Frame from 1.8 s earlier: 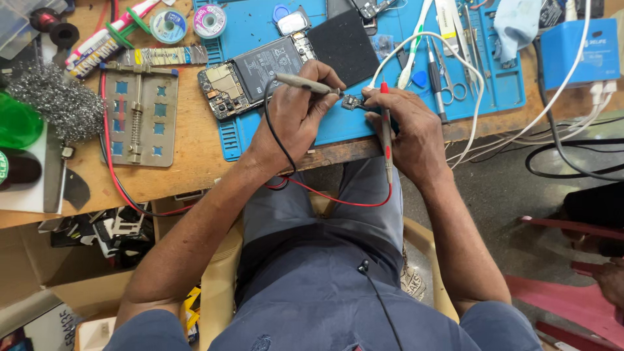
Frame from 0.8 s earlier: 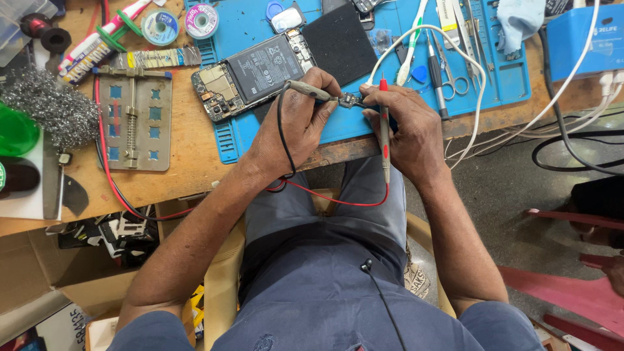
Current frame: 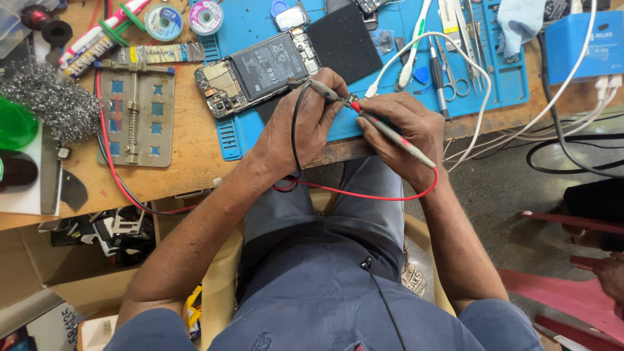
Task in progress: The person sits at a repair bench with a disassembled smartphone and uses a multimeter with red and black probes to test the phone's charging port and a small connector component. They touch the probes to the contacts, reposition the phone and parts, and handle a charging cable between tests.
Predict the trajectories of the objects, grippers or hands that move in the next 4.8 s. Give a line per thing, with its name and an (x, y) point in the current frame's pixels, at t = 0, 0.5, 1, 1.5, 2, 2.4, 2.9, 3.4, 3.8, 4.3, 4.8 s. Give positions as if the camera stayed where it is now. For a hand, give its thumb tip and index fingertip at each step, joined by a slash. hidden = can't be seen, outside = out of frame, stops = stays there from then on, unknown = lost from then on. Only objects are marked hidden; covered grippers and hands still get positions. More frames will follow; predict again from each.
grey probe with red lead: (393, 136) (395, 139) (394, 138) (395, 138) (394, 138) (398, 135) (399, 136) (431, 129) (414, 132) (468, 81) (482, 77)
white USB charging cable: (463, 55) (463, 55) (463, 55) (463, 55) (463, 55) (463, 55) (463, 55) (463, 55) (463, 55) (453, 41) (474, 62)
right hand: (362, 118)/(364, 102) (362, 123)/(362, 109) (360, 122)/(361, 109) (361, 121)/(361, 108) (362, 121)/(363, 107) (366, 118)/(364, 104) (367, 117)/(364, 103) (395, 106)/(400, 93) (384, 110)/(390, 95) (447, 72)/(458, 56) (467, 68)/(482, 60)

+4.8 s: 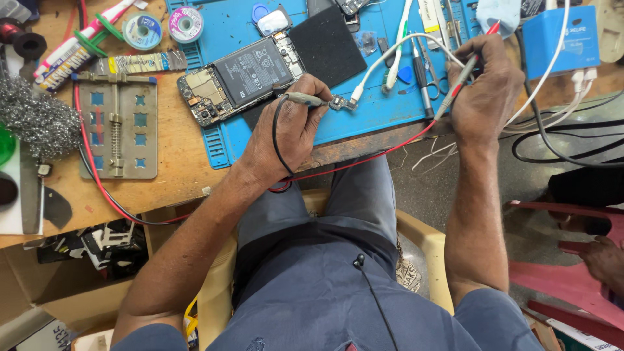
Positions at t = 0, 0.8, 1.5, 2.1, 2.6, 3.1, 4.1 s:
grey probe with black lead: (305, 99) (330, 85) (293, 16) (290, 81) (258, 258) (275, 236) hidden
grey probe with red lead: (464, 74) (370, 167) (405, 117) (381, 100) (435, 169) hidden hidden
white USB charging cable: (456, 60) (365, 74) (290, 113) (329, 191) (324, 176) (367, 160) (418, 142)
small charging port board: (340, 102) (361, 103) (376, 104) (360, 102) (366, 184) hidden hidden
left hand: (326, 106)/(323, 98) (360, 75)/(367, 53) (325, 31)/(324, 35) (277, 77)/(300, 60) (309, 191)/(308, 183) (250, 240)/(270, 213) (225, 207)/(227, 182)
right hand: (449, 66)/(464, 58) (351, 137)/(377, 130) (386, 111)/(398, 99) (370, 96)/(373, 80) (412, 138)/(423, 132) (308, 214)/(314, 208) (451, 146)/(448, 151)

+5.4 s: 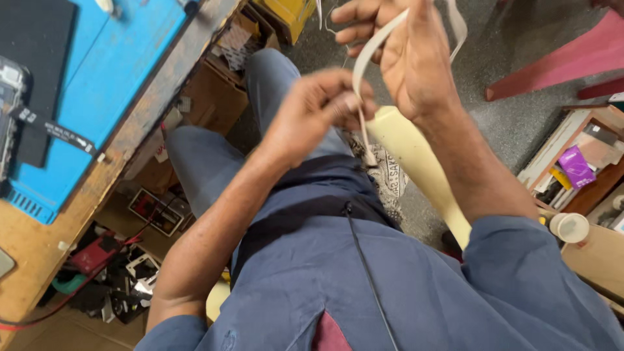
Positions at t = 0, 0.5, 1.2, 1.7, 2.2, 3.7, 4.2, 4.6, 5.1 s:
white USB charging cable: (375, 41) (287, 43) (281, 74) outside stops
small charging port board: (371, 168) (354, 112) (347, 159) (328, 104) (284, 116) (116, 39) stops
black flex ribbon cable: (60, 133) (60, 133) (60, 133) (60, 133) (60, 133) (34, 117) (63, 156) (88, 171) (103, 158)
left hand: (361, 97)/(373, 91) (281, 47)/(293, 38) (307, 78)/(314, 84) (294, 126)/(289, 107) (263, 128)/(253, 110) (16, 154)/outside (19, 132)/(28, 130) (46, 143)/(49, 138) (64, 136)/(78, 133)
right hand: (424, 1)/(381, 30) (352, 116)/(342, 118) (344, 143)/(336, 152) (338, 97)/(317, 97) (282, 124)/(276, 105) (74, 114)/(86, 95) (100, 133)/(122, 129) (89, 132)/(91, 122) (90, 117)/(100, 119)

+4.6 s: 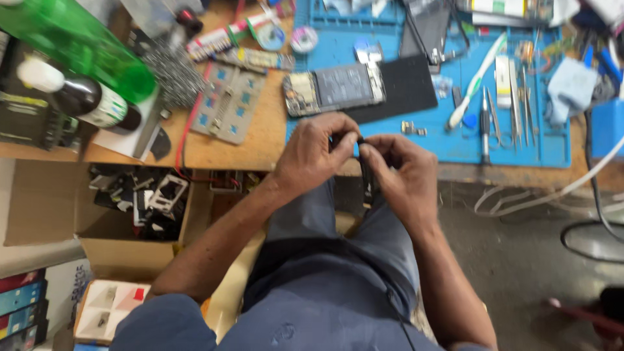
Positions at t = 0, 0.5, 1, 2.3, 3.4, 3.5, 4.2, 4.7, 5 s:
black flex ribbon cable: (366, 174) (377, 177) (365, 154) (361, 138) (349, 142) (347, 140) (342, 139) stops
left hand: (354, 137)/(352, 134) (363, 143)/(362, 145) (359, 155)/(355, 148) (337, 127)/(332, 114) (242, 7)/outside outside outside outside outside
right hand: (366, 149)/(367, 145) (375, 145)/(372, 148) (369, 154)/(372, 156) (367, 131)/(368, 129) (352, 139)/(352, 135) (351, 138)/(350, 134) (347, 137)/(347, 137) stops

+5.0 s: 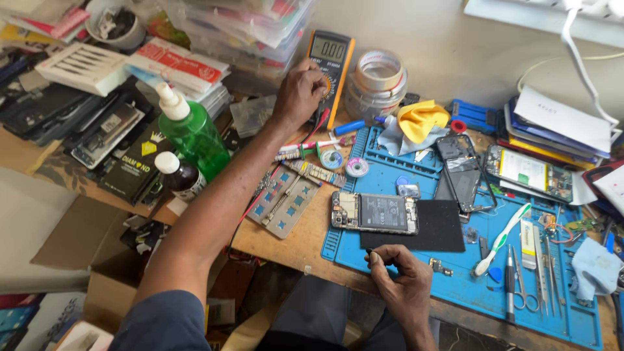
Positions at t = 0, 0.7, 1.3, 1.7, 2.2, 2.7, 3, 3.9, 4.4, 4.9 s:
small charging port board: (440, 267) (440, 267) (423, 275) (400, 350) outside outside outside outside outside outside
black flex ribbon cable: (371, 253) (492, 274) (465, 275) stops
orange multimeter dial: (323, 87) hidden hidden hidden hidden hidden hidden hidden (333, 110) (333, 110)
left hand: (324, 91)/(323, 86) (406, 262)/(413, 253) (420, 281)/(429, 269) (403, 349)/(405, 348) outside outside outside outside outside outside
right hand: (376, 256)/(377, 255) (487, 244)/(490, 237) outside outside outside outside outside outside outside unknown

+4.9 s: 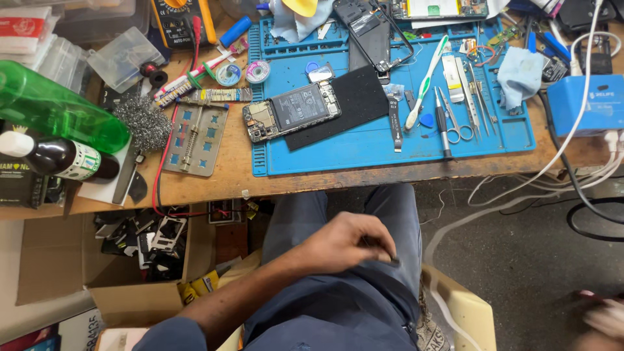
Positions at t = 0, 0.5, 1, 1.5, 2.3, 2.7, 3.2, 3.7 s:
white USB charging cable: (476, 244) (426, 228) (425, 227) (423, 227) (414, 231) (483, 256) (443, 122) (418, 34)
small charging port board: (388, 258) (361, 178) (363, 180) (364, 184) (367, 187) (225, 75) (364, 111) (364, 111)
left hand: (382, 255)/(390, 250) (348, 183)/(357, 177) (351, 184)/(361, 175) (353, 187)/(364, 174) (355, 186)/(366, 167) (237, 98)/(226, 72) (349, 132)/(346, 121) (337, 127)/(344, 106)

